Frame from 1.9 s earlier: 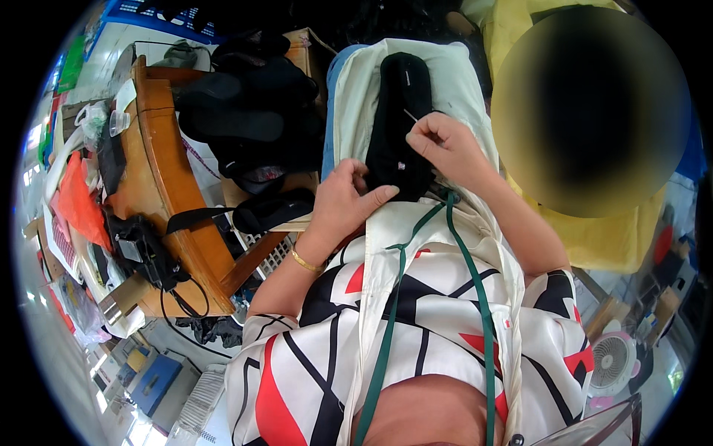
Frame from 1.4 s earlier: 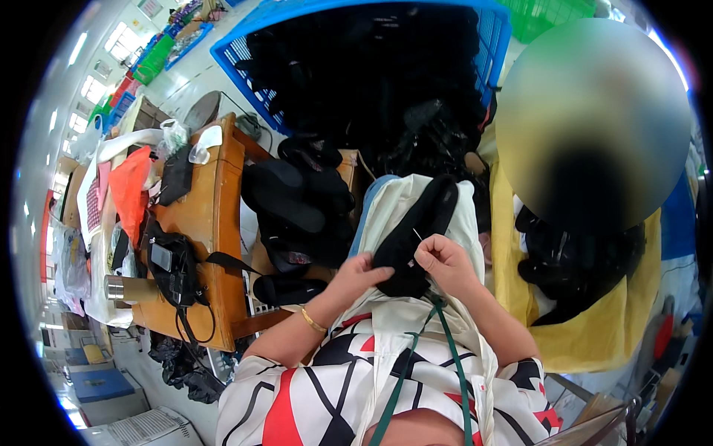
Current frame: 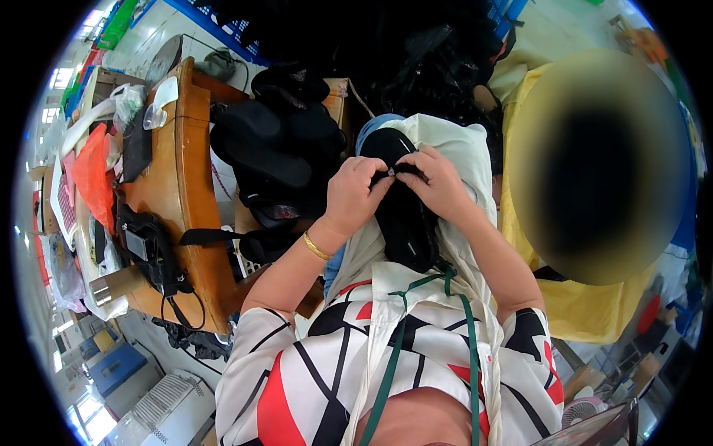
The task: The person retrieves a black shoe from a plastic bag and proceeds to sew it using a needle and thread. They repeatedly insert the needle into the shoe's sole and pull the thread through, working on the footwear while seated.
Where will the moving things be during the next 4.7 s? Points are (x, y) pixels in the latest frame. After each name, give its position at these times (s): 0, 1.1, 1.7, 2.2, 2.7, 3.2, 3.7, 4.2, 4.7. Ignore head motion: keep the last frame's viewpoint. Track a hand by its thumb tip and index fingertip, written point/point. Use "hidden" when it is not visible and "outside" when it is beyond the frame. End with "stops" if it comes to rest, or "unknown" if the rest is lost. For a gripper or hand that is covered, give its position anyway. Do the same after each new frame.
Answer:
sewing needle with black thread: (403, 146) (427, 157) (426, 192) (500, 214) (395, 170) stops
left hand: (389, 179)/(383, 168) (399, 182)/(393, 160) (399, 174)/(394, 161) (418, 162)/(391, 155) (385, 161)/(381, 167) stops
right hand: (404, 176)/(402, 162) (438, 145)/(432, 156) (440, 197)/(437, 206) (505, 214)/(503, 209) (405, 184)/(405, 183) (404, 184)/(402, 181) (396, 184)/(399, 178) (398, 182)/(399, 178) (402, 181)/(401, 178)

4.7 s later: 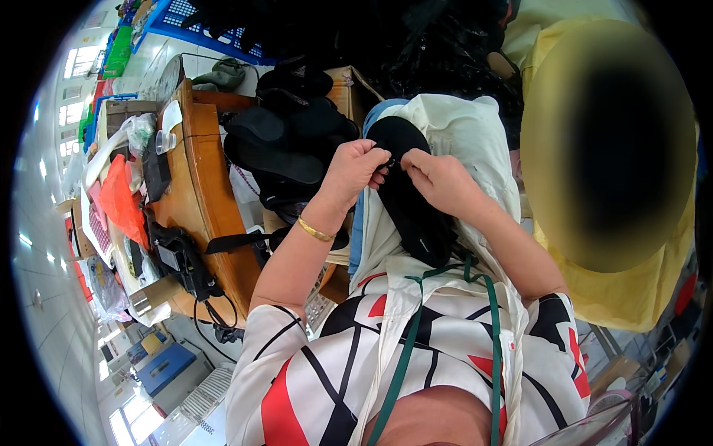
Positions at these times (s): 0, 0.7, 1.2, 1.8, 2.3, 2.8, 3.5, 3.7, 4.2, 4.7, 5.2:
black cloth shoe: (410, 198) (409, 203) (416, 199) (417, 190) (417, 192) (418, 197) (399, 253) (408, 250) (415, 248) (410, 248) (402, 252)
sewing needle with black thread: (398, 162) (391, 155) (403, 121) (415, 106) (425, 93) (403, 106) (440, 179) (449, 201) (469, 255) (440, 226) (431, 222)
black bow with rhinestone: (390, 161) (386, 161) hidden hidden (388, 158) (388, 155) hidden hidden hidden (435, 211) (433, 210)
left hand: (388, 152)/(386, 160) (383, 152)/(385, 157) (393, 148)/(386, 163) (400, 158)/(381, 156) (399, 170)/(393, 143) (396, 167)/(395, 145) (429, 209)/(440, 199) (427, 215)/(443, 201) (446, 226)/(431, 229) (429, 221)/(422, 224) (431, 216)/(427, 219)
right hand: (411, 169)/(409, 166) (398, 156)/(401, 148) (403, 109)/(400, 118) (467, 127)/(462, 115) (423, 92)/(417, 99) (413, 79)/(415, 103) (414, 235)/(418, 236) (460, 219)/(461, 217) (474, 274)/(478, 271) (456, 231)/(454, 228) (442, 220)/(444, 222)

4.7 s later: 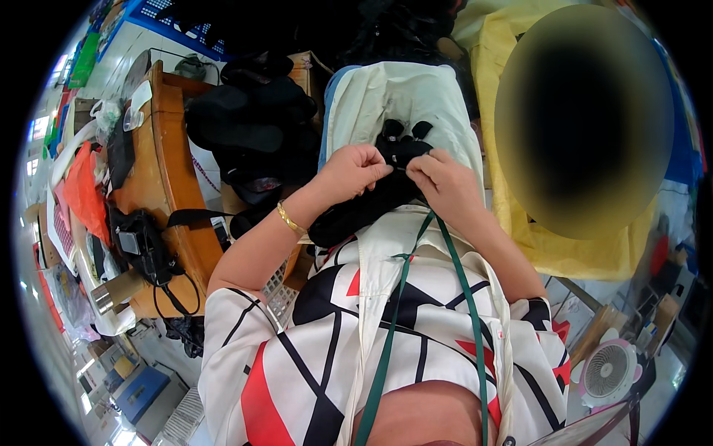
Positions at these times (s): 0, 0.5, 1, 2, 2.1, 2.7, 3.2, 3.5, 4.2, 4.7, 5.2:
black cloth shoe: (373, 198) (365, 205) (377, 192) (379, 193) (381, 192) (375, 199) (372, 206) (387, 195) (385, 193) (387, 192) (379, 189)
sewing needle with black thread: (400, 169) (391, 166) (532, 176) (449, 172) (443, 172) (401, 168) (398, 166) (519, 169) (577, 173) hidden hidden
left hand: (389, 169)/(382, 174) (391, 165)/(387, 170) (383, 161)/(380, 163) (392, 153)/(387, 152) (393, 155)/(384, 156) (393, 173)/(390, 177) (397, 173)/(394, 176) (396, 178)/(394, 178) (402, 163)/(392, 164) (406, 163)/(400, 161) (398, 154)/(396, 157)
right hand: (417, 173)/(415, 170) (402, 163)/(404, 166) (534, 175)/(532, 176) (464, 181)/(466, 171) (440, 186)/(444, 177) (414, 172)/(416, 169) (411, 164)/(411, 163) (533, 163)/(531, 163) (576, 181)/(571, 177) (625, 156)/(622, 151) (432, 176)/(443, 171)

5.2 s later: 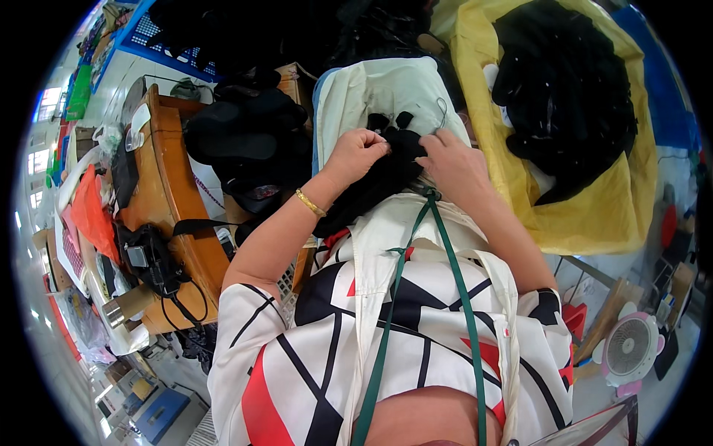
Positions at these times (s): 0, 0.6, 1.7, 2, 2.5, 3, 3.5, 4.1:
black cloth shoe: (373, 182) (377, 181) (374, 183) (386, 173) (368, 150) (358, 152) (355, 156) (363, 154)
sewing needle with black thread: hidden (422, 162) (416, 165) (415, 166) (416, 148) (418, 130) hidden hidden
small metal thread snips: (423, 191) (429, 174) (397, 174) (392, 188) stops
left hand: (387, 146)/(386, 149) (389, 146)/(390, 150) (388, 147)/(388, 151) (388, 174)/(380, 179) (375, 173)/(376, 160) (402, 168)/(375, 172) (386, 174)/(376, 171) (397, 167)/(370, 170)
right hand: (422, 161)/(432, 155) (431, 183)/(433, 167) (400, 178)/(409, 165) (422, 173)/(427, 163) (429, 147)/(434, 137) (411, 159)/(415, 152) (411, 147)/(419, 144) (422, 144)/(433, 156)

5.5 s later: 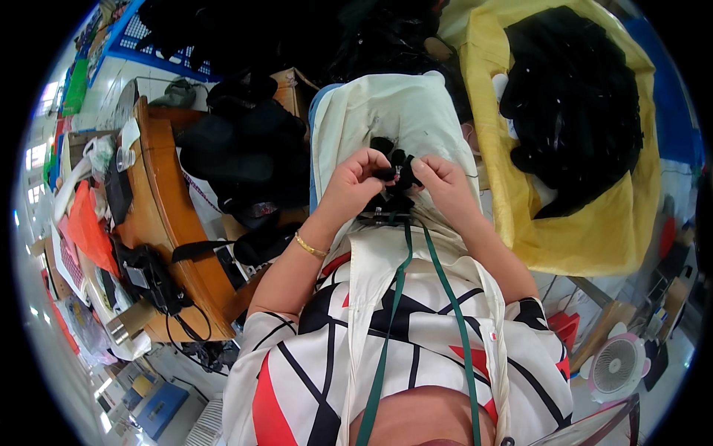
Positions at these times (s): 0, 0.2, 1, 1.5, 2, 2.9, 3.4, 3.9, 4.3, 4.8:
sewing needle with black thread: hidden hidden (431, 179) (399, 207) (396, 214) hidden hidden hidden hidden (401, 157)
black bow with rhinestone: (397, 175) (392, 188) (380, 192) (392, 213) (391, 219) (399, 228) (393, 213) (364, 198) (367, 181) (393, 162)
left hand: (386, 177)/(391, 164) (395, 191)/(390, 188) (379, 201)/(383, 187) (380, 219)/(390, 204) (383, 223)/(391, 210) (393, 236)/(395, 223) (401, 224)/(398, 213) (371, 201)/(367, 196) (377, 189)/(377, 183) (222, 128)/(210, 142)
right hand: (413, 163)/(409, 176) (403, 181)/(407, 180) (429, 185)/(423, 171) (417, 210)/(408, 205) (411, 214)/(403, 212) (403, 223)/(393, 200) (414, 222)/(405, 216) (540, 116)/(542, 120) (421, 171)/(418, 159) (408, 163)/(408, 164)

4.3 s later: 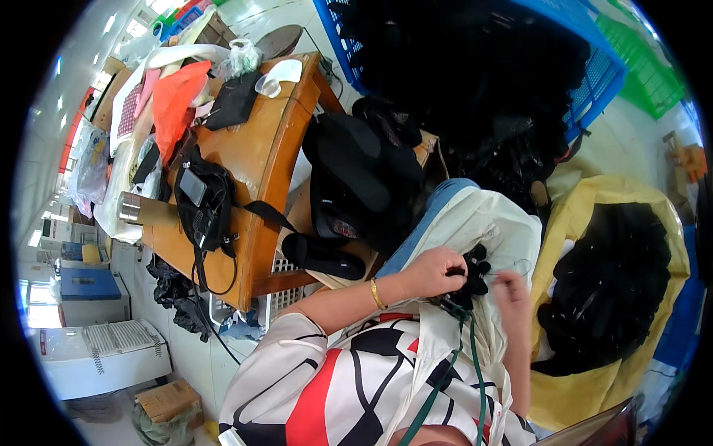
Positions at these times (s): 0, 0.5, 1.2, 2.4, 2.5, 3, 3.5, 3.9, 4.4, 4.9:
black cloth shoe: (351, 134) (347, 137) (441, 227) (498, 278) (501, 279) (490, 263) (439, 251) (453, 247) stops
sewing needle with black thread: hidden (490, 269) hidden hidden hidden hidden hidden (485, 253) (485, 264) (465, 264)
black bow with rhinestone: (456, 271) (481, 269) (522, 253) (523, 261) (525, 263) (525, 252) (509, 267) (470, 258) (485, 274) hidden
left hand: (461, 281)/(461, 277) (359, 139)/(336, 141) (429, 255)/(428, 217) (483, 313)/(494, 281) (489, 315)/(498, 282) (460, 307)/(481, 295) (432, 278)/(429, 266) (450, 267)/(453, 258) (461, 254)/(462, 250) (464, 259)/(464, 247)
right hand: (495, 286)/(498, 277) (492, 277)/(490, 277) (526, 262)/(521, 259) (525, 272)/(518, 264) (529, 273)/(520, 266) (531, 265)/(518, 257) (520, 277)/(502, 277) (481, 265)/(476, 268) (483, 275)/(480, 272) (472, 277)/(470, 274)

